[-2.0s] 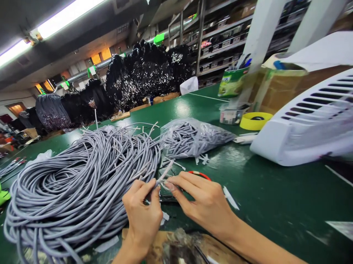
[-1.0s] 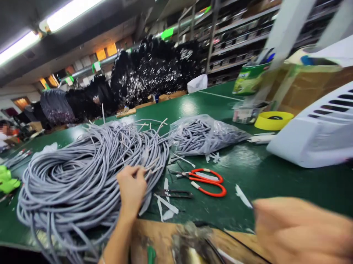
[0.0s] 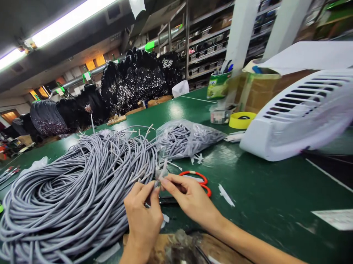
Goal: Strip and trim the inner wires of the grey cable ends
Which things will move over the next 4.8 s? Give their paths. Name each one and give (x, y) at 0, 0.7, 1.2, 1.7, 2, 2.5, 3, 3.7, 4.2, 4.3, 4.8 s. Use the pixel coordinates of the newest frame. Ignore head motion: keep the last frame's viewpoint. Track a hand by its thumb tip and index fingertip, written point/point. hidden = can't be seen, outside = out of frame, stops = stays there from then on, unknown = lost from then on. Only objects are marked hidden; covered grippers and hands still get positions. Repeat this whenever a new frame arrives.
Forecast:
grey cable: (157, 183) (137, 176) (159, 182) (158, 180) (153, 179) (161, 182) (161, 184) (157, 186) (168, 191) stops
left hand: (154, 187)/(159, 185) (137, 177)/(147, 185) (154, 185)/(162, 199) (155, 183)/(160, 187) (151, 183)/(156, 186) (158, 189)/(161, 187) (161, 186)/(164, 197) (151, 187)/(157, 200) (159, 193)/(167, 200) (160, 194)/(166, 206) (163, 192)/(171, 201)
right hand: (161, 179)/(163, 194) (205, 190)/(191, 200) (154, 184)/(153, 187) (159, 180)/(160, 188) (160, 177)/(161, 181) (159, 180)/(163, 189) (160, 183)/(152, 181) (162, 186)/(162, 184) (166, 196)/(168, 195) (168, 197)/(173, 195) (164, 193)/(171, 195)

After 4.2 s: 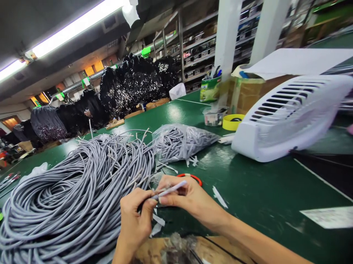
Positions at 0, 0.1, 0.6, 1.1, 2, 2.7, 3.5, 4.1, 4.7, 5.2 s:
grey cable: (160, 195) (160, 196) (160, 193) (153, 186) (156, 187) (154, 188) (151, 185) (143, 188) (144, 186) (159, 190)
thin dark metal blade: hidden hidden hidden (175, 198) (172, 197) (177, 186) (182, 175) (174, 183) hidden hidden
left hand: (152, 197)/(160, 204) (153, 198)/(160, 210) (155, 196)/(164, 205) (152, 190)/(155, 194) (157, 195)/(158, 200) (152, 187)/(152, 193) (143, 196)/(149, 203) (145, 190)/(133, 192) (148, 191)/(134, 180) (139, 188)/(143, 191)
right hand: (156, 199)/(160, 199) (158, 201)/(164, 199) (155, 196)/(163, 198) (155, 187)/(156, 192) (157, 185)/(161, 194) (155, 186)/(158, 194) (162, 173)/(161, 173) (147, 187)/(153, 195) (159, 181)/(160, 186) (165, 177)/(162, 184)

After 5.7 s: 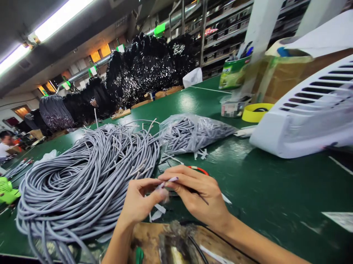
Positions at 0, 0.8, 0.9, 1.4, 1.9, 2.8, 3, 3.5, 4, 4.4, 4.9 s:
grey cable: (162, 186) (154, 192) (152, 195) (163, 189) (152, 183) (160, 185) (149, 176) (155, 179) (159, 179) (162, 187) (152, 184)
thin dark metal blade: (202, 198) (196, 185) (196, 184) (193, 176) (188, 176) (180, 176) hidden hidden hidden hidden hidden
left hand: (171, 190)/(173, 187) (148, 194)/(144, 165) (145, 179)/(154, 166) (167, 188)/(170, 195) (152, 183)/(158, 190) (158, 185)/(167, 186) (149, 176)/(155, 171) (154, 179)/(162, 174) (158, 180)/(165, 186) (166, 189)/(166, 202) (154, 189)/(159, 197)
right hand: (167, 178)/(159, 182) (154, 183)/(153, 188) (152, 186)/(151, 191) (162, 175)/(160, 182) (149, 187)/(160, 199) (161, 170)/(169, 185) (159, 179)/(160, 197) (156, 180)/(163, 201) (167, 173)/(163, 171) (166, 188)/(164, 187) (158, 186)/(166, 198)

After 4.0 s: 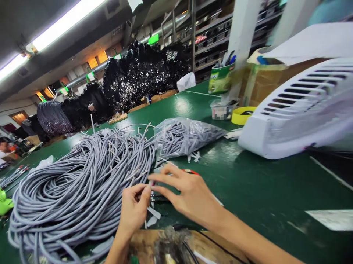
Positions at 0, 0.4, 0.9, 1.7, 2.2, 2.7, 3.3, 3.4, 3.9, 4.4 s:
grey cable: (150, 185) (153, 192) (142, 190) (138, 179) (128, 178) (130, 178) (132, 179) (132, 180) (135, 185) (137, 184)
black thread snips: (160, 199) hidden hidden hidden hidden (154, 199) (157, 177) (156, 175) (150, 182) (152, 182)
left hand: (149, 186)/(157, 191) (157, 195)/(157, 207) (145, 194)/(150, 203) (140, 184)/(140, 177) (131, 182)/(128, 176) (131, 178)/(135, 173) (134, 180)/(136, 179) (135, 180)/(138, 181) (137, 182)/(141, 193) (139, 183)/(144, 189)
right hand: (156, 178)/(154, 177) (156, 194)/(155, 193) (147, 191)/(156, 204) (149, 205)/(154, 210) (147, 192)/(158, 200) (159, 211)/(165, 220) (163, 180)/(158, 181) (154, 175)/(154, 175) (149, 185)/(151, 181) (148, 183)/(154, 186)

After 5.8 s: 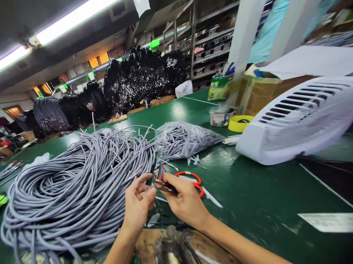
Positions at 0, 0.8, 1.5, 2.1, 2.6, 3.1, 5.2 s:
grey cable: (153, 187) (145, 186) (152, 185) (139, 180) (137, 185) (145, 188) outside
red-handled scissors: (189, 181) (189, 181) (189, 181) (178, 185) (174, 188) (169, 198) (179, 177)
black thread snips: (167, 188) (168, 186) (173, 182) (173, 209) stops
left hand: (160, 187)/(152, 176) (146, 178)/(148, 183) (155, 185)/(135, 167) (136, 180)/(139, 171) (135, 194)/(145, 199) (143, 195)/(156, 204) outside
right hand: (158, 183)/(162, 193) (151, 182)/(150, 191) (158, 179)/(158, 186) (187, 184)/(178, 182) (155, 183)/(168, 182) (156, 190)/(167, 198) (163, 198)/(161, 202)

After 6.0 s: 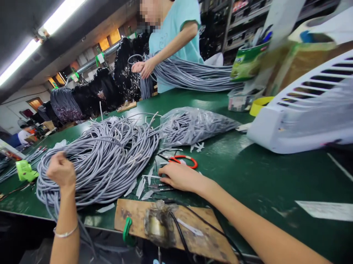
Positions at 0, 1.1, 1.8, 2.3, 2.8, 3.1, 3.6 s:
grey cable: (60, 156) (150, 150) (138, 150) (136, 147) (132, 148) stops
red-handled scissors: (180, 161) (180, 161) (177, 163) (177, 163) (183, 165) (186, 165) (191, 165)
left hand: (58, 154)/(63, 155) (155, 152)/(161, 149) (140, 153)/(143, 146) (139, 153)/(139, 142) (131, 149)/(139, 153) (133, 150)/(137, 161) (134, 151)/(132, 165)
right hand: (163, 178)/(162, 180) (171, 173)/(168, 175) (173, 158)/(172, 162) (179, 170)/(181, 172) (191, 178)/(188, 178) (198, 177)/(194, 178) (187, 158)/(189, 158)

